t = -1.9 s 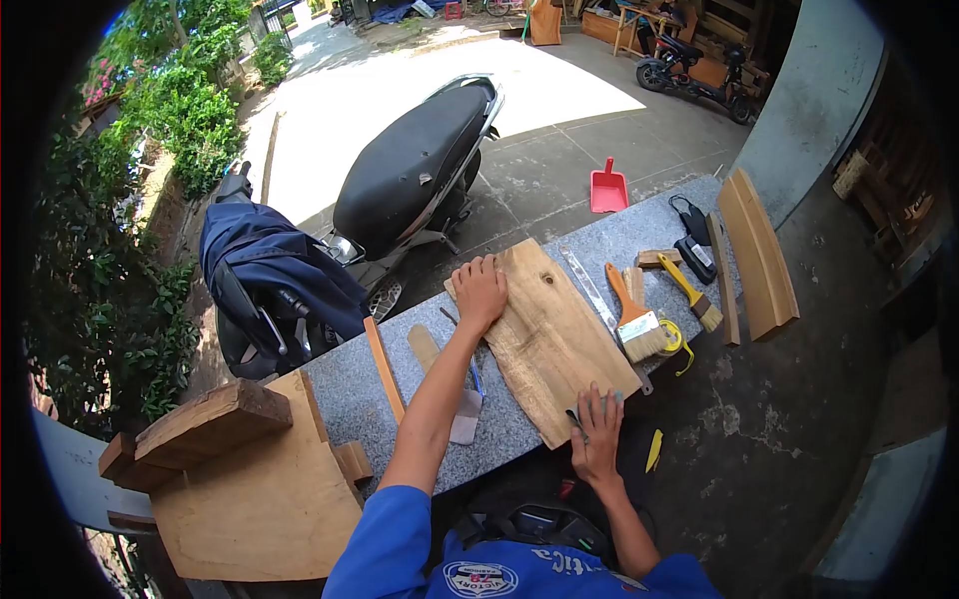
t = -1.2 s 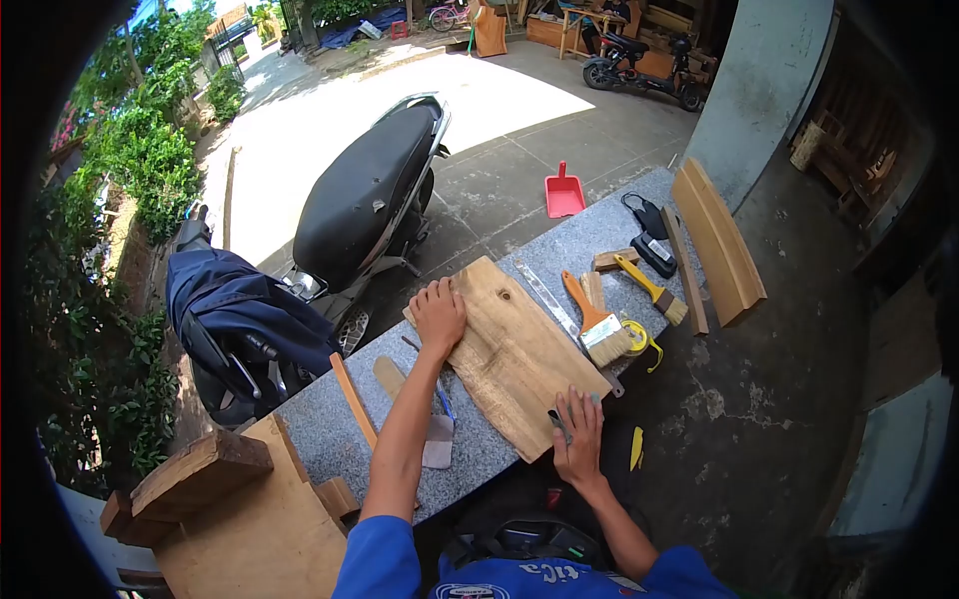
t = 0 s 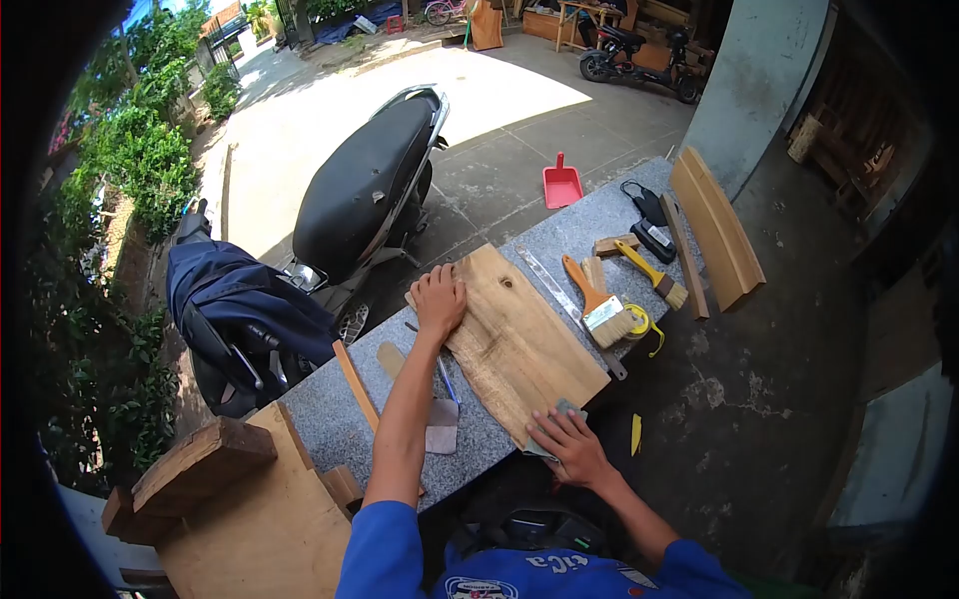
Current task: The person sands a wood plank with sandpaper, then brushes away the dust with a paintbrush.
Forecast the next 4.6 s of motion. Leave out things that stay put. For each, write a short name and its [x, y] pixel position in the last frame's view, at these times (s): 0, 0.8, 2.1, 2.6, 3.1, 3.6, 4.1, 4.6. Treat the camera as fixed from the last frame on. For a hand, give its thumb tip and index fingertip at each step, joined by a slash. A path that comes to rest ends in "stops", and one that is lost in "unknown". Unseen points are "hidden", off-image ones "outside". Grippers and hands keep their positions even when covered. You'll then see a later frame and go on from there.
grey-green sandpaper: [551, 427] [589, 393] [526, 393] [507, 371] [501, 340] [489, 323] [492, 317] [484, 307]
right hand: [547, 458]/[530, 429] [567, 414]/[581, 378] [520, 424]/[504, 391] [491, 406]/[487, 361] [475, 365]/[486, 323] [461, 347]/[467, 307] [494, 334]/[525, 287] [514, 360]/[540, 325]

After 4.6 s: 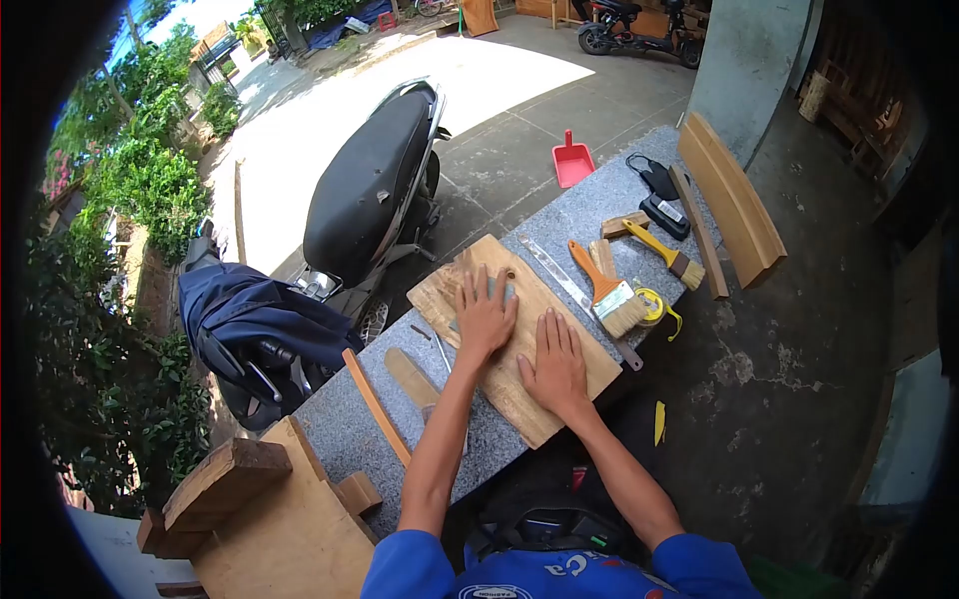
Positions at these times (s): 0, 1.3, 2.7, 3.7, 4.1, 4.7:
grey-green sandpaper: [487, 304] [454, 301] [512, 327] [383, 419] stops
wide orange-handled paintbrush: [605, 288] [605, 288] [605, 288] [588, 310] [575, 395] [566, 428]
left hand: [515, 298]/[504, 270] [475, 292]/[454, 266] [512, 333]/[508, 323] [436, 311]/[425, 288] [495, 308]/[478, 285] [497, 306]/[478, 284]
right hand: [522, 357]/[546, 318] [521, 356]/[544, 317] [544, 354]/[544, 329] [583, 333]/[591, 306] [562, 404]/[554, 381] [553, 440]/[550, 423]

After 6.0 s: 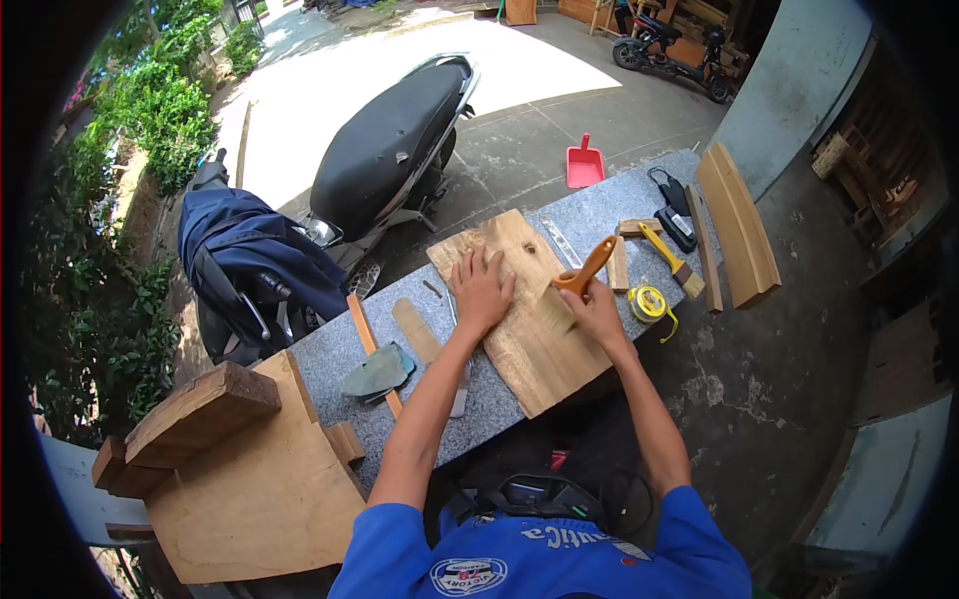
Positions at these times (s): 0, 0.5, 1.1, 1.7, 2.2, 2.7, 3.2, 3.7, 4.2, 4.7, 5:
wide orange-handled paintbrush: [575, 283] [549, 314] [462, 265] [463, 251] [454, 234] [540, 333] [563, 275] [561, 222] [559, 218] [552, 213] [517, 246]
left hand: [511, 276]/[497, 252] [549, 347]/[559, 330] [466, 266]/[473, 242] [463, 255]/[469, 232] [468, 241]/[469, 224] [547, 362]/[550, 338] [518, 363]/[501, 346] [559, 403]/[593, 375] [562, 392]/[589, 360] stops
right hand: [564, 293]/[563, 278] [560, 297]/[560, 271] [548, 315]/[549, 302] [554, 310]/[551, 304] [560, 310]/[554, 307] [564, 322]/[558, 293] [558, 301]/[563, 280] [543, 229]/[539, 206] [545, 228]/[547, 203] [532, 216]/[540, 192] [503, 260]/[493, 247]

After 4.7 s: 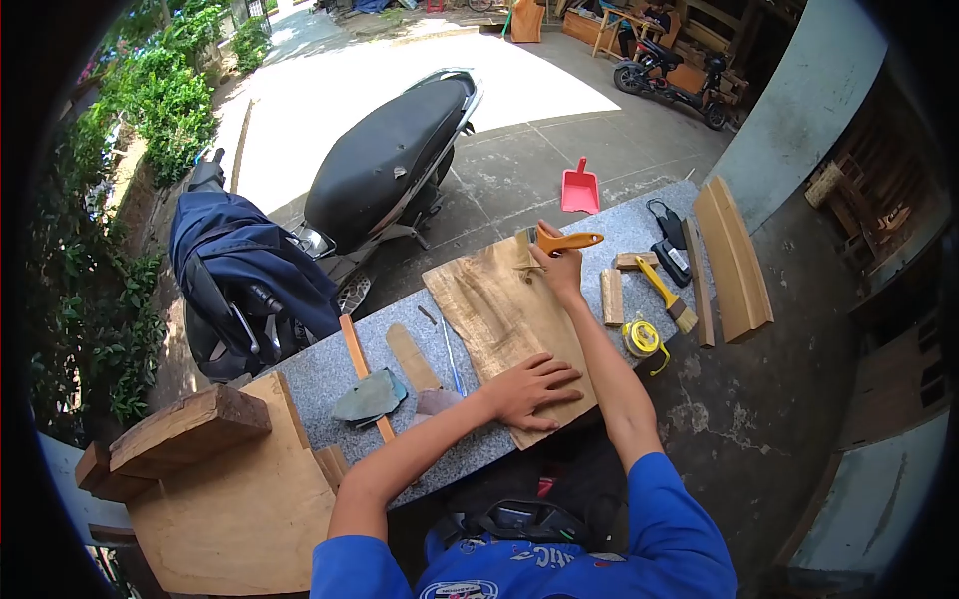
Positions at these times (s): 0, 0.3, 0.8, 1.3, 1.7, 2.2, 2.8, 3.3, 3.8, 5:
wide orange-handled paintbrush: [551, 244] [516, 278] [529, 237] [468, 249] [502, 226] [498, 286] [556, 381] [556, 450] [547, 428] [593, 315]
left hand: [556, 424]/[582, 393] [555, 424]/[579, 391] [555, 423]/[580, 390] [553, 424]/[575, 390] [557, 422]/[578, 389] [550, 403]/[562, 383] [483, 329]/[488, 276] [482, 326]/[487, 275] [482, 326]/[487, 276] [481, 325]/[484, 284]
right hand: [531, 246]/[541, 222] [502, 292]/[492, 277] [513, 246]/[514, 227] [473, 258]/[463, 237] [493, 232]/[489, 215] [496, 311]/[472, 293] [530, 383]/[508, 360] [550, 455]/[521, 449] [545, 426]/[536, 403] [674, 307]/[685, 296]

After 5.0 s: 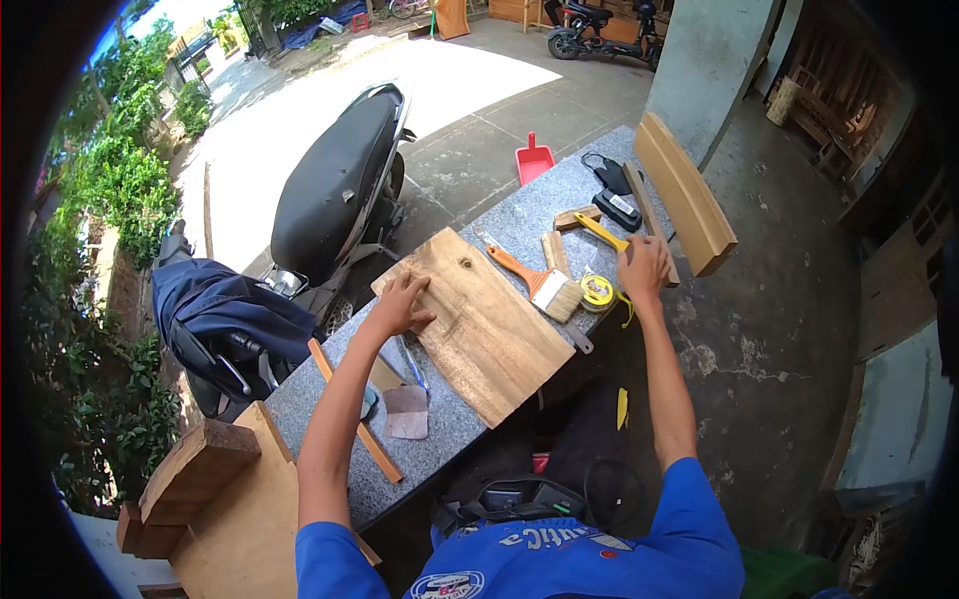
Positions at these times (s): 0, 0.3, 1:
dark narrow wood strip: [649, 219] [648, 217] [573, 211]
left hand: [432, 319]/[427, 280] [435, 318]/[426, 280] [435, 280]/[449, 234]
right hand: [622, 254]/[632, 239] [655, 262]/[667, 243] [641, 282]/[638, 249]

